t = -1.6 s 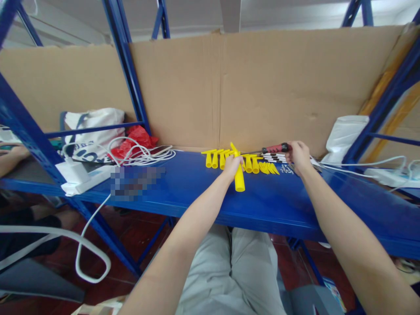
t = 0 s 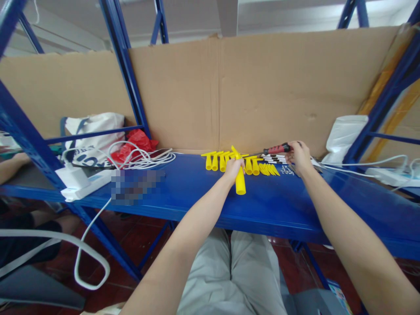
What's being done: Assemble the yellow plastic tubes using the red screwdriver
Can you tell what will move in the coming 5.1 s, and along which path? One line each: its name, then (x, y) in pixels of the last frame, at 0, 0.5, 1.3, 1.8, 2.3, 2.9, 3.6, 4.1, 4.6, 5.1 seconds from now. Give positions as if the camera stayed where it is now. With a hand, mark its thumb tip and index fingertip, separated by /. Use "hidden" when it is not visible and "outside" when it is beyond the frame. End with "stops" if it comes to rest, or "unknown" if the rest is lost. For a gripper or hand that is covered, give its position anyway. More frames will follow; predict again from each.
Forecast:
yellow T-shaped plastic tube: (240, 177) (240, 176) (242, 178) (243, 180) (244, 182) (242, 179) (259, 176) (280, 170) (267, 173) (256, 175)
red and black screwdriver: (272, 151) (276, 155) (252, 176) stops
left hand: (244, 166)/(242, 163) (244, 165)/(242, 162) (249, 169)/(249, 166) (251, 172)/(251, 170) (252, 173)/(252, 170) (247, 167)/(245, 165) (267, 165)/(267, 165) (286, 162)/(287, 162) unknown
right hand: (286, 137)/(289, 144) (293, 138)/(293, 145) (253, 171)/(259, 171) (252, 161)/(258, 162) (257, 162)/(258, 163) (286, 161)/(284, 164) (291, 170)/(288, 172) (291, 161)/(287, 163) (289, 165)/(285, 169) (274, 159)/(271, 159)

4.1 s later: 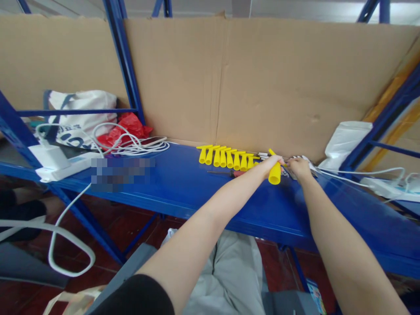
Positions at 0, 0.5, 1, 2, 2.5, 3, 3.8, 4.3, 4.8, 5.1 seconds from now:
yellow T-shaped plastic tube: (276, 171) (262, 172) (250, 174) (218, 174) (218, 175) stops
red and black screwdriver: (237, 174) (237, 174) (240, 171) (247, 165) (262, 148) stops
right hand: (288, 163)/(284, 164) (285, 167)/(281, 171) (271, 159)/(268, 159) (255, 161)/(261, 165) (279, 136)/(282, 146) (280, 136)/(279, 146) (279, 137)/(278, 146) (278, 137)/(275, 145) (278, 137)/(276, 145) (277, 137)/(278, 147)

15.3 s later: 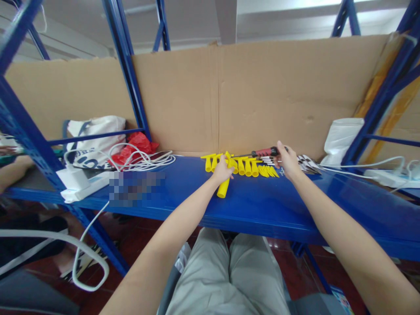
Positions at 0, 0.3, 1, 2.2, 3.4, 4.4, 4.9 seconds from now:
yellow T-shaped plastic tube: (224, 182) (225, 182) (224, 182) (224, 182) (233, 182) (228, 182) (238, 176)
red and black screwdriver: (261, 153) (261, 153) (261, 154) (268, 159) (244, 178) stops
left hand: (234, 168)/(230, 160) (234, 168)/(230, 159) (238, 166)/(230, 159) (236, 166)/(230, 159) (244, 174)/(247, 161) (240, 169)/(239, 156) (252, 162)/(246, 152)
right hand: (274, 140)/(277, 150) (273, 142)/(277, 149) (273, 142)/(277, 150) (278, 147)/(281, 151) (247, 162)/(250, 164) (277, 160)/(275, 163) (291, 171)/(289, 174)

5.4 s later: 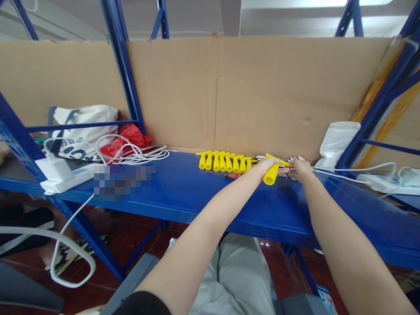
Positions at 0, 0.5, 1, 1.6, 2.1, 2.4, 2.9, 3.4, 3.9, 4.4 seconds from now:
yellow T-shaped plastic tube: (273, 171) (275, 172) (263, 168) (246, 162) (234, 167) stops
small flat yellow plastic plate: hidden hidden hidden hidden hidden hidden (260, 153) (264, 163) (268, 172) hidden
right hand: (289, 157)/(283, 161) (289, 167)/(291, 165) (280, 160)/(284, 161) unknown

